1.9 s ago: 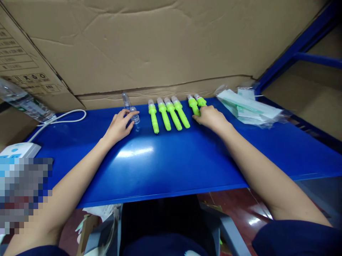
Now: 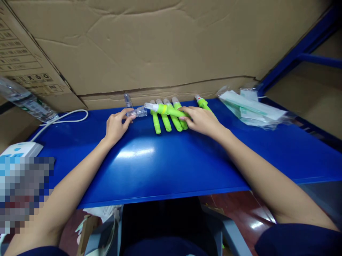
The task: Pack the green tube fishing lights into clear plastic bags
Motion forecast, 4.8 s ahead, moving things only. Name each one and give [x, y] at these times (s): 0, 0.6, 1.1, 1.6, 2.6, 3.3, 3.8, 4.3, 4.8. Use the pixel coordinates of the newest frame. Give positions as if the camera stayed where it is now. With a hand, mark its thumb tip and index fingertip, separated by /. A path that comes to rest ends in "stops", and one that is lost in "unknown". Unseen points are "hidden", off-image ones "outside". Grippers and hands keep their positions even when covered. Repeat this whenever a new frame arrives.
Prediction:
clear plastic cap: [138, 112] [143, 116] [144, 119] [140, 116] [141, 118] [139, 118] [138, 117] [140, 119] [140, 123]
green tube fishing light: [166, 110] [166, 115] [165, 117] [163, 113] [163, 113] [161, 117] [161, 117] [162, 118] [161, 124]
left hand: [134, 116]/[133, 110] [141, 119]/[139, 113] [144, 122]/[141, 116] [140, 119]/[138, 114] [140, 119]/[138, 118] [138, 118]/[137, 117] [138, 117]/[137, 117] [136, 116]/[136, 123] [138, 120]/[138, 123]
right hand: [182, 117]/[178, 110] [182, 118]/[178, 112] [177, 119]/[175, 110] [179, 112]/[178, 110] [177, 111]/[177, 105] [176, 112]/[182, 120] [180, 107]/[185, 123] [172, 114]/[178, 125] [168, 123]/[177, 131]

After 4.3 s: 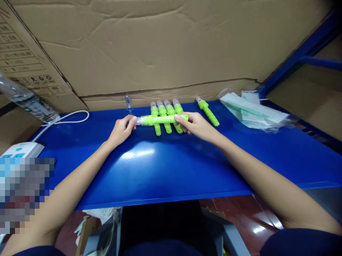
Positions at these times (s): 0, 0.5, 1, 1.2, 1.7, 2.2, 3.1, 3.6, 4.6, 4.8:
clear plastic cap: [141, 121] [141, 125] [139, 124] [139, 123] [139, 124] [139, 126] [140, 126] [152, 106] [185, 104] [184, 105]
green tube fishing light: [162, 119] [162, 125] [161, 126] [161, 125] [161, 126] [162, 127] [163, 126] [178, 107] [196, 107] [193, 113]
left hand: [137, 118]/[137, 125] [138, 122]/[139, 124] [144, 127]/[139, 122] [146, 130]/[138, 122] [145, 131]/[138, 124] [146, 131]/[138, 127] [145, 131]/[139, 127] [144, 122]/[136, 100] [144, 123]/[143, 112] [144, 123]/[143, 114]
right hand: [173, 116]/[178, 126] [168, 125]/[177, 133] [166, 131]/[179, 134] [166, 132]/[178, 134] [167, 130]/[179, 134] [167, 130]/[179, 134] [169, 128]/[177, 131] [182, 111]/[187, 107] [197, 109]/[205, 106] [192, 119]/[198, 114]

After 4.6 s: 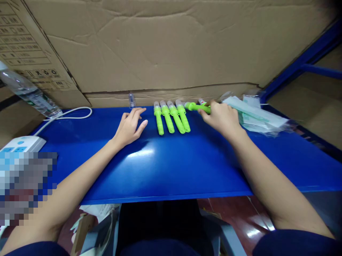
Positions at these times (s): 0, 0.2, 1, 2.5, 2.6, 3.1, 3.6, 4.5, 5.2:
clear plastic cap: [132, 101] [132, 101] [132, 101] [132, 101] [132, 101] [135, 99] [135, 105] [135, 115] [135, 115]
green tube fishing light: [199, 108] [195, 114] stops
green tube fishing light: [203, 102] [203, 102] [203, 102] [212, 112] [213, 112] [216, 113] [215, 114] [213, 113] [209, 115]
left hand: [147, 121]/[146, 110] [147, 122]/[147, 113] [146, 122]/[147, 118] [129, 112]/[130, 105] [131, 114]/[131, 107] [137, 109]/[135, 100] [134, 112]/[135, 104] [129, 119]/[135, 112] [131, 119]/[137, 112]
right hand: [200, 110]/[207, 108] [195, 120]/[200, 116] [193, 120]/[197, 119] [210, 116]/[211, 111] [210, 116]/[212, 111] [209, 117]/[211, 112] [209, 117]/[211, 112] [214, 119]/[214, 113] [205, 117]/[212, 117]

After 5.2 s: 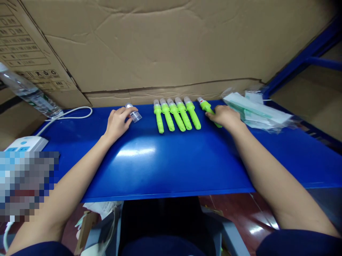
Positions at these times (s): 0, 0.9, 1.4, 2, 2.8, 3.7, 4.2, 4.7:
clear plastic cap: [134, 113] [134, 114] [130, 112] [131, 119] [142, 126] [152, 124] [150, 122] [147, 124]
green tube fishing light: [209, 112] [208, 106] [201, 101] [192, 103] [175, 121] [168, 123] [166, 121] [163, 124]
left hand: [131, 118]/[136, 110] [139, 118]/[131, 112] [131, 117]/[129, 111] [131, 120]/[128, 124] [139, 127]/[138, 130] [153, 130]/[150, 120] [153, 128]/[151, 117] [155, 129]/[147, 121]
right hand: [206, 114]/[213, 114] [210, 112]/[214, 113] [207, 108]/[206, 107] [194, 110]/[199, 112] [182, 124]/[184, 122] [174, 127]/[172, 116] [174, 124]/[171, 119] [170, 125]/[168, 121]

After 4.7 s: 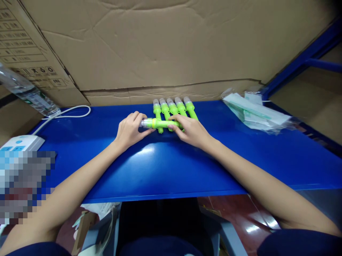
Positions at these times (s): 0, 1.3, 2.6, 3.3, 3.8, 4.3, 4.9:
clear plastic cap: [146, 124] [140, 121] [138, 121] [139, 122] stops
left hand: [154, 129]/[146, 120] [149, 126]/[139, 119] [148, 124]/[138, 119] [151, 129]/[141, 120] [151, 127]/[141, 122] [148, 125]/[136, 132] [150, 127]/[137, 128]
right hand: [169, 125]/[167, 121] [177, 114]/[180, 126] [174, 119]/[174, 113] [176, 117]/[182, 124] [176, 112]/[178, 121] [174, 121]/[175, 119] [176, 119]/[184, 128]

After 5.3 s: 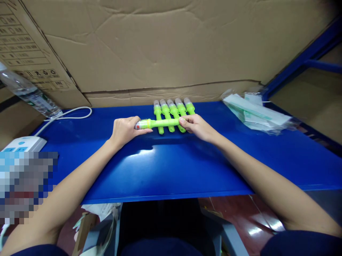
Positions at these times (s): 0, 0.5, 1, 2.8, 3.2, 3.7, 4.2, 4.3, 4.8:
clear plastic cap: [187, 102] [187, 102] [187, 102] [187, 102] [187, 102] [181, 102] [179, 101] [177, 101] [173, 101]
clear plastic cap: [139, 125] [139, 121] [139, 123] [190, 102] [191, 102] [188, 102] [187, 102] [185, 102] [181, 103]
green tube fishing light: [191, 110] [191, 110] [191, 110] [191, 110] [191, 110] [186, 115] [181, 115] [180, 115] [175, 115]
green tube fishing light: [161, 123] [159, 120] [161, 123] [200, 111] [199, 113] [192, 114] [187, 115] [186, 115] [181, 116]
green tube fishing light: [159, 117] [159, 117] [159, 117] [159, 117] [159, 117] [153, 118] [151, 119] [150, 119] [144, 119]
green tube fishing light: [167, 114] [167, 114] [167, 114] [167, 114] [167, 114] [163, 116] [158, 117] [158, 118] [153, 119]
green tube fishing light: [175, 113] [175, 113] [175, 113] [175, 113] [175, 113] [172, 117] [167, 118] [166, 118] [163, 119]
green tube fishing light: [182, 110] [182, 110] [182, 110] [182, 110] [182, 110] [180, 115] [173, 114] [172, 115] [168, 114]
left hand: [152, 131]/[138, 125] [150, 129]/[138, 118] [146, 124]/[141, 118] [139, 120]/[141, 115] [140, 121]/[142, 118] [146, 125]/[148, 115] [146, 126]/[149, 116] [146, 126]/[149, 116] [145, 125]/[146, 119]
right hand: [177, 118]/[188, 128] [175, 118]/[182, 127] [169, 124]/[172, 128] [201, 117]/[205, 117] [196, 115]/[202, 117] [186, 118]/[193, 116] [184, 120]/[186, 118] [184, 120]/[185, 117] [178, 122]/[180, 117]

